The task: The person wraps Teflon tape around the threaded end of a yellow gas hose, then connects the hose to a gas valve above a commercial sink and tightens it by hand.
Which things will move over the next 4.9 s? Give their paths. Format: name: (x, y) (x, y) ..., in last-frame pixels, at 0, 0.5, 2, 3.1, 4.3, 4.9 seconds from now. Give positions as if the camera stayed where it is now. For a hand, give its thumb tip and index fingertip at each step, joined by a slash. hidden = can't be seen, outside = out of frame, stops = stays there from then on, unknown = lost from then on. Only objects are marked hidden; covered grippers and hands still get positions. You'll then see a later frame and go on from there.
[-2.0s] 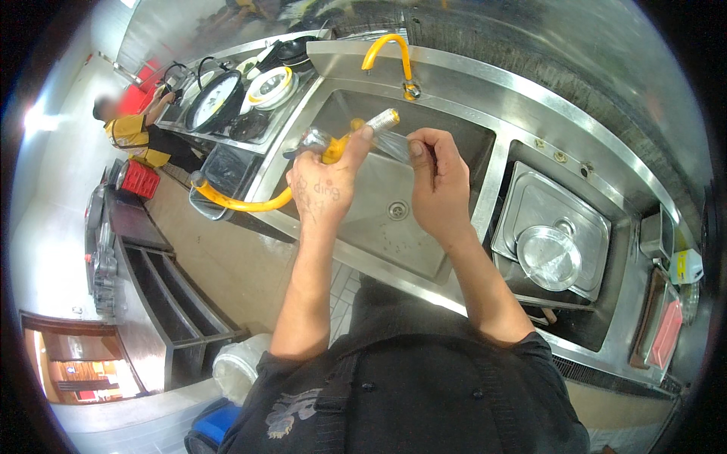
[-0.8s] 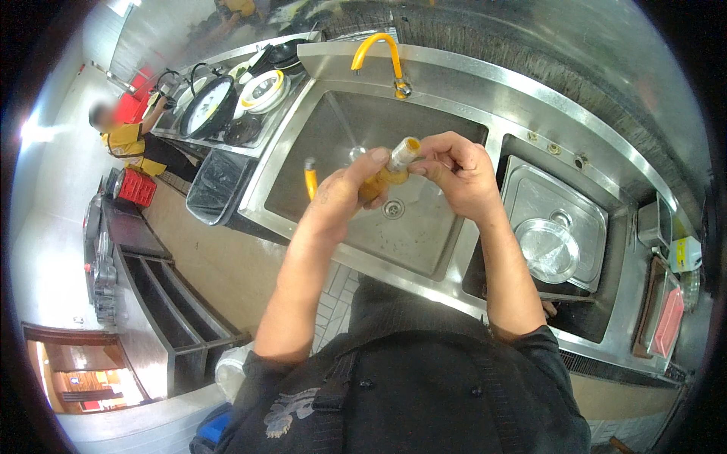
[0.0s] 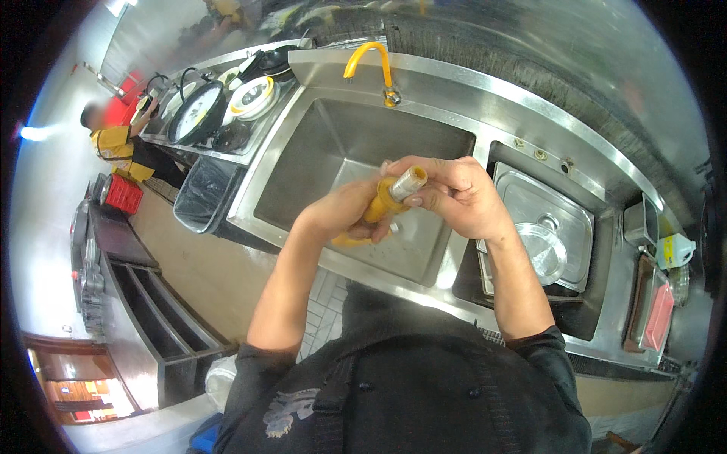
yellow gooseneck faucet: (377, 207) (399, 135) (341, 163) (414, 161) (371, 154) (353, 144)
translucent sealing tape strip: (409, 195) (420, 128) (413, 145) (454, 153) (451, 150) (439, 141)
left hand: (385, 166)/(393, 218) (393, 173)/(369, 145) (352, 166)/(319, 156) (422, 208)/(414, 158) (356, 187)/(359, 143) (329, 179)/(339, 132)
right hand: (409, 201)/(393, 173) (418, 132)/(418, 110) (428, 160)/(435, 163) (454, 153)/(452, 134) (459, 169)/(465, 161) (460, 153)/(449, 149)

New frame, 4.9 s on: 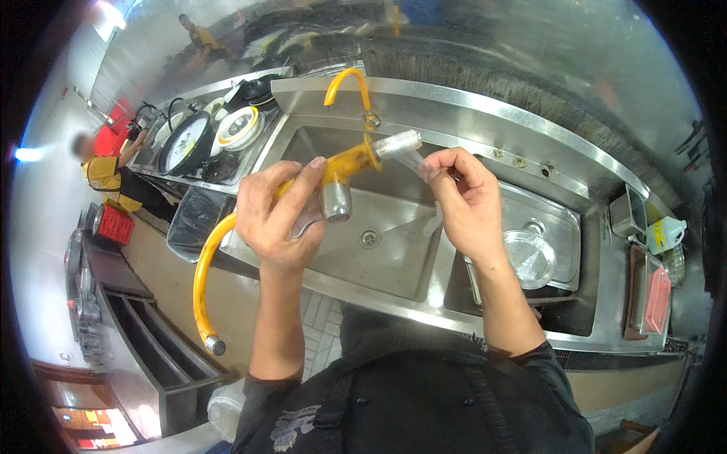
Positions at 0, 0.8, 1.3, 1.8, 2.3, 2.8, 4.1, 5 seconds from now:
yellow gooseneck faucet: (334, 173) (351, 191) (371, 230) (389, 234) (394, 208) (366, 196) (353, 209) (365, 211)
translucent sealing tape strip: (413, 162) (424, 171) (438, 200) (428, 200) (425, 180) (430, 180) (417, 191) (422, 188)
left hand: (314, 206)/(320, 162) (349, 203)/(302, 167) (382, 261)/(388, 226) (377, 209)/(398, 246) (404, 229)/(386, 194) (368, 213)/(359, 188) (361, 223)/(347, 195) (366, 212)/(349, 190)
right hand: (434, 172)/(424, 169) (435, 174)/(430, 168) (446, 204)/(415, 167) (431, 203)/(416, 178) (427, 184)/(428, 166) (446, 183)/(446, 173) (432, 206)/(428, 191) (420, 197)/(429, 195)

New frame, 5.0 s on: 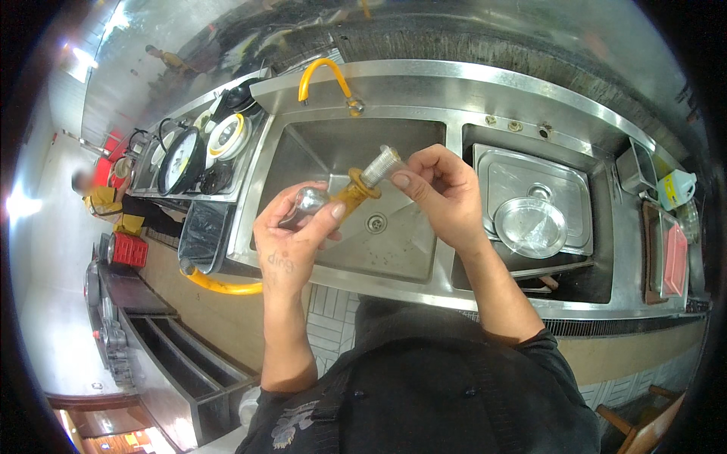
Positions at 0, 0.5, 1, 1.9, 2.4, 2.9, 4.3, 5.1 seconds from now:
yellow gooseneck faucet: (338, 204) (331, 208) (339, 236) (365, 175) (306, 159) (258, 149) (250, 146) (273, 144)
translucent sealing tape strip: (393, 171) (395, 182) (396, 215) (382, 150) (378, 143) (359, 145) (314, 108) (351, 110)
left hand: (338, 206)/(321, 186) (324, 213)/(302, 190) (329, 226)/(326, 197) (366, 177)/(361, 151) (327, 164)/(341, 129) (280, 149)/(287, 117) (276, 153)/(289, 109) (298, 148)/(317, 111)
right hand: (392, 181)/(403, 177) (402, 193)/(422, 199) (403, 224)/(382, 174) (385, 160)/(387, 147) (403, 167)/(419, 174) (471, 198)/(472, 198) (372, 146)/(382, 104) (372, 116)/(371, 98)

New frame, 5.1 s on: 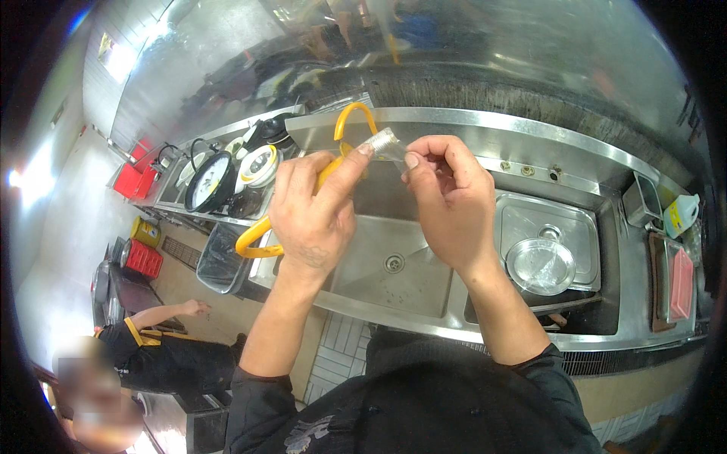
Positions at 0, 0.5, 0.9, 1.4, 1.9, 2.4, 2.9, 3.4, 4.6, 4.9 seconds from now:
yellow gooseneck faucet: (328, 171) (335, 174) (344, 175) (354, 179) (369, 189) (369, 208) (373, 226) (410, 248) (428, 285) (430, 263)
translucent sealing tape strip: (393, 151) (398, 157) (397, 153) (395, 154) (409, 175) (407, 192) (429, 210) (452, 233) (460, 254) (472, 238)
left hand: (345, 178)/(368, 149) (348, 181)/(374, 151) (356, 183)/(378, 155) (362, 192)/(380, 161) (380, 202)/(400, 160) (383, 211)/(388, 170) (396, 233)/(399, 190) (420, 253)/(429, 219) (420, 221)/(465, 280) (405, 285)/(415, 229)
right hand: (410, 157)/(409, 142) (416, 158)/(415, 167) (398, 167)/(402, 172) (401, 145)/(399, 150) (407, 193)/(407, 195) (414, 210)/(421, 212) (439, 219)/(448, 219) (461, 232)/(473, 229) (462, 261)/(440, 243) (475, 247)/(457, 228)

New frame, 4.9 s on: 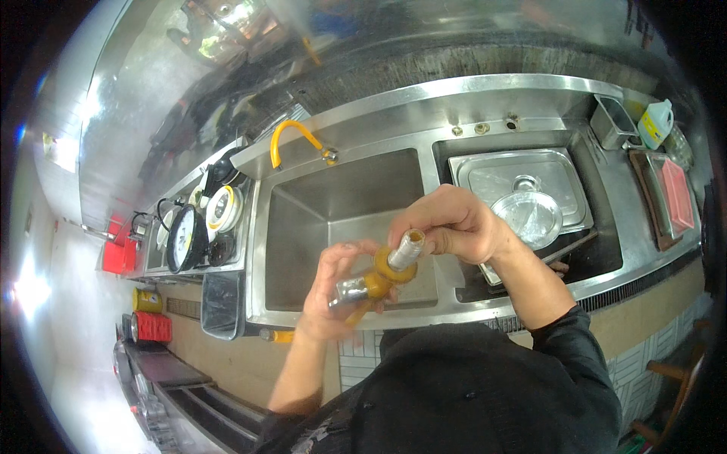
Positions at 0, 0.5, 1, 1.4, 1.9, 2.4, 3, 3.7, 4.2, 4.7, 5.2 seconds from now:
yellow gooseneck faucet: (376, 284) (363, 246) (330, 250) (327, 279) (341, 235) (339, 248) (369, 264) (379, 281) (390, 284) (431, 276) (399, 245)
translucent sealing tape strip: (411, 247) (377, 228) (350, 234) (352, 272) (349, 232) (337, 228) (377, 245) (377, 265) (395, 265) (428, 256) (410, 224)
left hand: (360, 310)/(357, 248) (361, 245)/(352, 227) (345, 245)/(324, 235) (318, 282)/(348, 263) (374, 259)/(341, 220) (360, 235)/(342, 217) (383, 252)/(376, 237) (377, 260)/(367, 258) (377, 266)/(374, 261) (411, 256)/(411, 253) (395, 206)/(389, 207)
right hand: (418, 256)/(390, 242) (376, 232)/(369, 213) (356, 241)/(356, 233) (341, 275)/(328, 259) (351, 238)/(339, 221) (343, 233)/(347, 226) (384, 245)/(393, 253) (386, 266)/(404, 278) (414, 265)/(419, 274) (446, 252)/(443, 258) (427, 223)/(421, 228)

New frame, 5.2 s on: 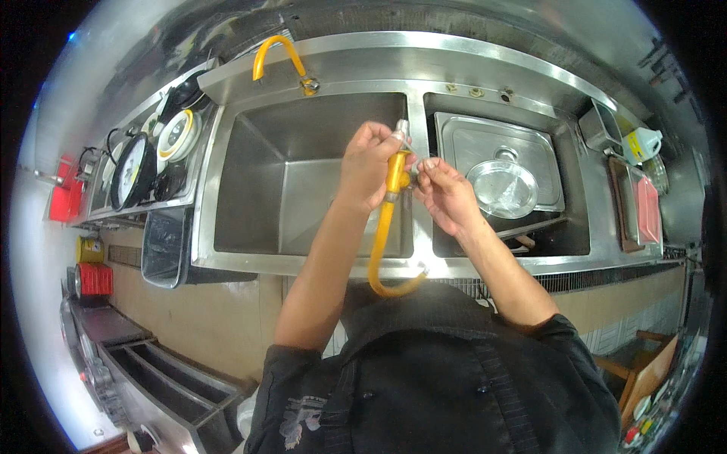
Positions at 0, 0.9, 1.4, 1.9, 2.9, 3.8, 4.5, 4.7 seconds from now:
yellow gooseneck faucet: (395, 179) (397, 212) (416, 213) (420, 215) (434, 226) (451, 221) (447, 227) (445, 226)
translucent sealing tape strip: (410, 159) (402, 190) (425, 193) (432, 195) (440, 199) (455, 200) (460, 203) (454, 205)
left hand: (399, 135)/(390, 136) (394, 180)/(385, 182) (411, 187)/(407, 186) (417, 194)/(413, 190) (434, 203)/(431, 198) (455, 200)/(451, 195) (453, 205)/(453, 201) (449, 204)/(450, 201)
right hand: (428, 162)/(420, 166) (416, 199)/(411, 200) (437, 191)/(436, 199) (441, 190)/(441, 193) (437, 192)/(437, 191) (462, 199)/(459, 195) (464, 210)/(464, 199) (464, 209)/(465, 200)

